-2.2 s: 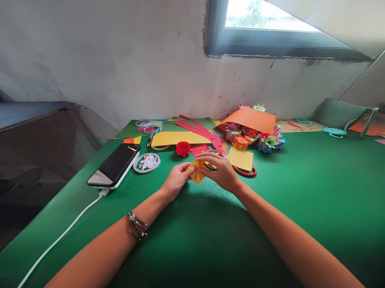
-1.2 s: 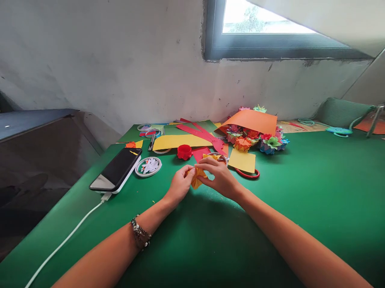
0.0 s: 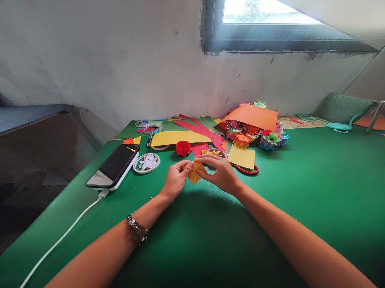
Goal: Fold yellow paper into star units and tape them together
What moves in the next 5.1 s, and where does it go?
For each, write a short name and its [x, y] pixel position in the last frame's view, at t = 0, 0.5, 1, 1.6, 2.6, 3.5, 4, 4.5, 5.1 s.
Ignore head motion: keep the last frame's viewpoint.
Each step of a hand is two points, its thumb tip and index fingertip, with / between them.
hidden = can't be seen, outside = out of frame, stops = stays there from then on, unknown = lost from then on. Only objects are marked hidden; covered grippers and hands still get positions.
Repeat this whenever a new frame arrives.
yellow folded paper star unit: [195, 172] [194, 171] [195, 170] [197, 173] [189, 175] [191, 177] [191, 180] [193, 184] [194, 183]
left hand: [198, 162]/[199, 167] [200, 167]/[199, 166] [199, 172]/[200, 173] [198, 173]/[198, 176] [193, 168]/[195, 168] [195, 167]/[196, 171] [195, 171]/[203, 170] [197, 170]/[196, 172] [199, 168]/[196, 171]
right hand: [197, 168]/[193, 164] [198, 167]/[195, 164] [202, 166]/[196, 166] [203, 168]/[200, 170] [195, 174]/[194, 166] [192, 171]/[198, 168] [194, 173]/[194, 164] [195, 168]/[194, 170] [192, 173]/[192, 170]

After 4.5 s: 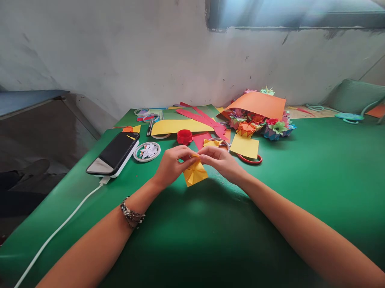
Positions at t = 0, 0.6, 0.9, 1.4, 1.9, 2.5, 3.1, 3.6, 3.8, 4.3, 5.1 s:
yellow folded paper star unit: [195, 172] [196, 171] [197, 171] [197, 170] [197, 172] [195, 172] [200, 169] [199, 174] [198, 174] [198, 175] [202, 177]
left hand: [200, 158]/[199, 160] [201, 156]/[199, 160] [200, 156]/[200, 160] [197, 155]/[199, 157] [200, 156]/[200, 157] [202, 157]/[198, 160] [199, 158]/[199, 157] [202, 165]/[197, 162] [203, 164]/[196, 162] [203, 163]/[193, 164] [209, 166]/[196, 167]
right hand: [197, 156]/[196, 158] [194, 162]/[194, 158] [195, 162]/[190, 162] [196, 156]/[195, 166] [196, 158]/[193, 163] [196, 160]/[192, 165] [199, 156]/[202, 157] [197, 160]/[202, 163] [198, 160]/[202, 163] [195, 161]/[197, 162] [200, 152]/[200, 156]

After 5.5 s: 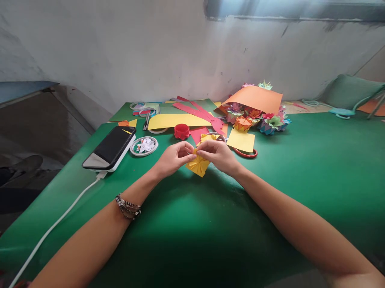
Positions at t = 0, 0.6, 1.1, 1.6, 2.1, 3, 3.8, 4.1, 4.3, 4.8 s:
yellow folded paper star unit: [199, 164] [196, 163] [198, 164] [194, 158] [195, 158] [196, 151] [195, 155] stops
left hand: [201, 157]/[194, 155] [200, 150]/[192, 153] [200, 155]/[196, 150] [196, 148]/[192, 149] [200, 152]/[192, 151] [194, 140]/[185, 160] [199, 152]/[196, 156] [199, 151]/[197, 154] [200, 150]/[198, 154] [200, 154]/[195, 157]
right hand: [196, 153]/[196, 153] [196, 151]/[198, 150] [196, 151]/[196, 148] [196, 151]/[195, 147] [196, 152]/[195, 147] [201, 145]/[200, 139] [198, 150]/[198, 149] [197, 150]/[200, 153] [196, 152]/[199, 151] [196, 154]/[197, 152]

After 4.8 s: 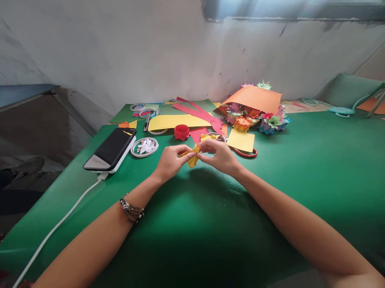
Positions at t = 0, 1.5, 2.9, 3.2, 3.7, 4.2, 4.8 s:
yellow folded paper star unit: [193, 157] [196, 159] [200, 158] [199, 159] [199, 164] stops
left hand: [200, 154]/[195, 157] [201, 157]/[197, 162] [201, 156]/[199, 162] [196, 149]/[196, 146] [202, 157]/[197, 153] [204, 157]/[200, 155] [206, 159]/[204, 155]

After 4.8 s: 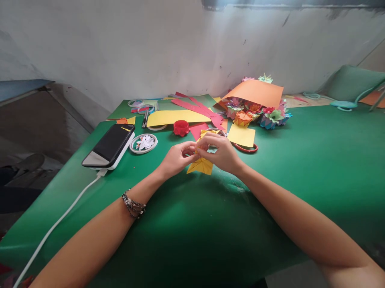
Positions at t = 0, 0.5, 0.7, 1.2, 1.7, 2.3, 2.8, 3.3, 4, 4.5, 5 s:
left hand: [206, 154]/[204, 150] [206, 152]/[207, 151] [205, 151]/[206, 150] [204, 148]/[202, 148] [205, 150]/[200, 150] [202, 151]/[200, 155] [201, 148]/[196, 150] [203, 151]/[199, 151] [203, 154]/[197, 156] [203, 149]/[195, 153] [204, 155]/[197, 158]
right hand: [198, 149]/[197, 152] [198, 148]/[201, 152] [198, 149]/[199, 151] [202, 146]/[198, 145] [202, 150]/[200, 146] [199, 152]/[203, 149] [197, 149]/[200, 150] [193, 155]/[199, 155] [193, 157]/[200, 158] [195, 155]/[199, 155] [197, 152]/[200, 151]

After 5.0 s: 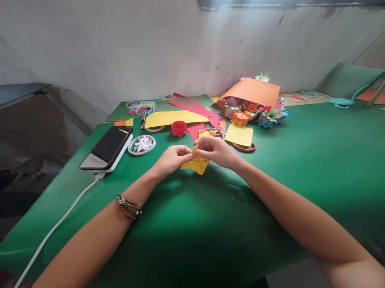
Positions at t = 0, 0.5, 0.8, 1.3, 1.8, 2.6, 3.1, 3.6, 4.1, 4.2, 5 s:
yellow folded paper star unit: [197, 162] [198, 160] [196, 158] [197, 159] [196, 154] stops
left hand: [201, 155]/[194, 158] [205, 152]/[198, 159] [203, 153]/[198, 157] [200, 150]/[195, 157] [196, 144]/[191, 153] [189, 138]/[183, 157] [201, 146]/[197, 149] [199, 147]/[196, 149] [196, 150]/[193, 153] [195, 150]/[192, 154] [195, 150]/[195, 150]
right hand: [194, 153]/[197, 151] [192, 151]/[200, 151] [193, 148]/[197, 150] [196, 148]/[197, 144] [198, 140]/[194, 141] [198, 143]/[200, 140] [199, 138]/[201, 141] [192, 149]/[198, 145] [198, 147]/[199, 148] [199, 146]/[200, 149] [200, 143]/[195, 139]

